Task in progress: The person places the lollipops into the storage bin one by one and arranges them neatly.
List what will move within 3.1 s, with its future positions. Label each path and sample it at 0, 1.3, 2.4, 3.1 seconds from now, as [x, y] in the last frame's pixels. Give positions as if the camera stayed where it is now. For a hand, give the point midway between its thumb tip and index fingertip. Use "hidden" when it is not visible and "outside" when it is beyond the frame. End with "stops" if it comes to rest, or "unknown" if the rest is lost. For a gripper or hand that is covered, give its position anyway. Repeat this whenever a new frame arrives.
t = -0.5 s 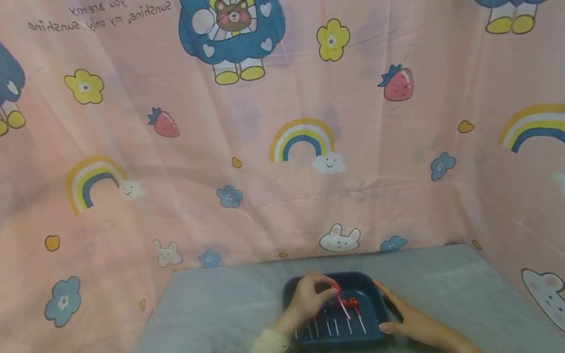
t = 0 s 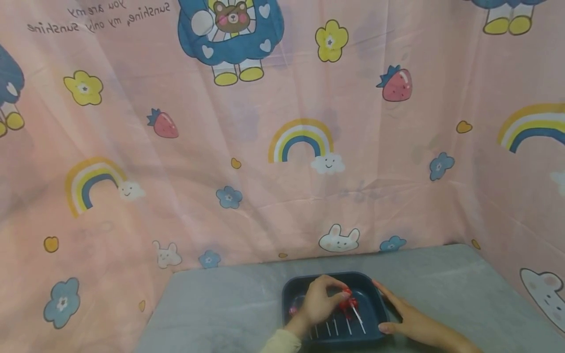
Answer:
red lollipop: [351, 300] [365, 299] [366, 305] [366, 307]
left hand: [356, 289] [370, 289] [371, 297] [371, 297]

